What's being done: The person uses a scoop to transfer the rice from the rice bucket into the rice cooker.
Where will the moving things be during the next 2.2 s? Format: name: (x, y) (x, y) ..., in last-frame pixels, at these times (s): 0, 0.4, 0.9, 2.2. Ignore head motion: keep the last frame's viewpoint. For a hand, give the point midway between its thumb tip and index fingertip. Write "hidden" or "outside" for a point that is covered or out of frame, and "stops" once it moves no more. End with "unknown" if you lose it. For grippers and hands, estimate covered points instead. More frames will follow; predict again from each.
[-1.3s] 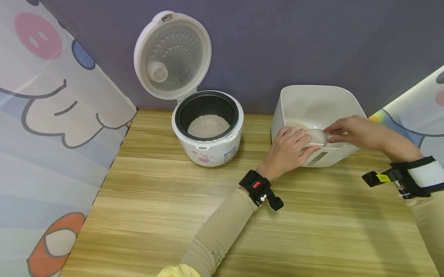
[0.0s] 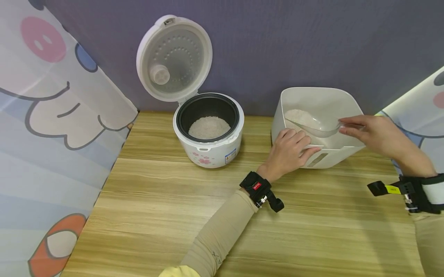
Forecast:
clear plastic scoop: (325, 127) (328, 125) (330, 120) (277, 97)
right hand: (347, 125) (350, 122) (352, 119) (295, 90)

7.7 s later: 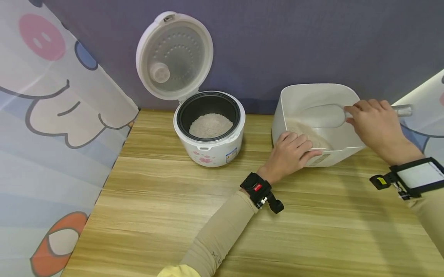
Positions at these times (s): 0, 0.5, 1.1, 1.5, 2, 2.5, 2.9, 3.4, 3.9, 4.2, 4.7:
clear plastic scoop: (332, 115) (337, 115) (339, 117) (339, 126) (342, 137) (334, 149) (326, 151) (321, 151) (318, 151) (317, 149) (320, 147)
white rice bucket: (320, 125) (321, 124) (328, 129) stops
left hand: (318, 151) (316, 161) (318, 173) (319, 173) (320, 171) stops
right hand: (354, 112) (357, 109) (358, 108) (360, 115) (360, 132) (351, 146) (342, 149) (337, 151) (333, 150) (330, 150) (338, 147)

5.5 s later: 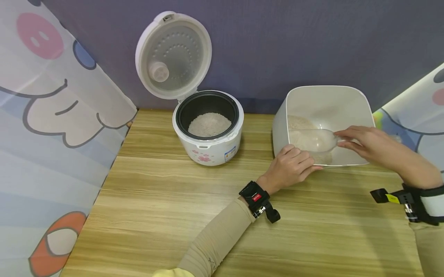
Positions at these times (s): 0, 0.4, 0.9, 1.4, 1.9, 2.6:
clear plastic scoop: (323, 140) (325, 134) (330, 131) (334, 127) (333, 113) (272, 97)
right hand: (341, 139) (344, 135) (351, 129) (359, 125) (356, 110) (292, 90)

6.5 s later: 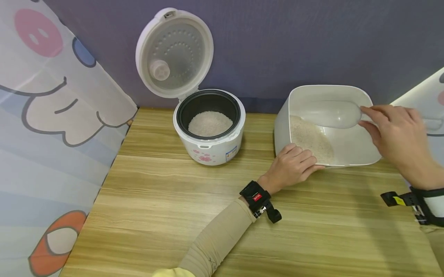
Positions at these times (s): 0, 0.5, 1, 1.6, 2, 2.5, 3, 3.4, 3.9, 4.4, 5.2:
clear plastic scoop: (341, 115) (339, 128) (337, 131) (339, 141) (340, 151) (330, 152) (322, 152) (320, 152) (319, 151) (316, 148) (322, 137)
right hand: (369, 111) (361, 119) (355, 122) (359, 136) (364, 148) (348, 155) (336, 156) (332, 157) (333, 155) (330, 151) (341, 139)

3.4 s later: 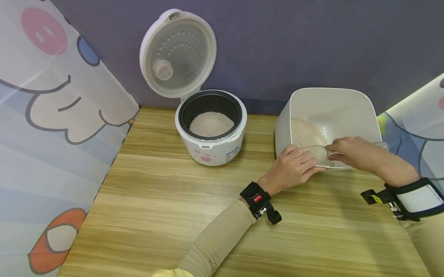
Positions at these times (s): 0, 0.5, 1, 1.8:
clear plastic scoop: (320, 154) (319, 153) (317, 150) (322, 139)
right hand: (332, 159) (333, 157) (330, 153) (342, 142)

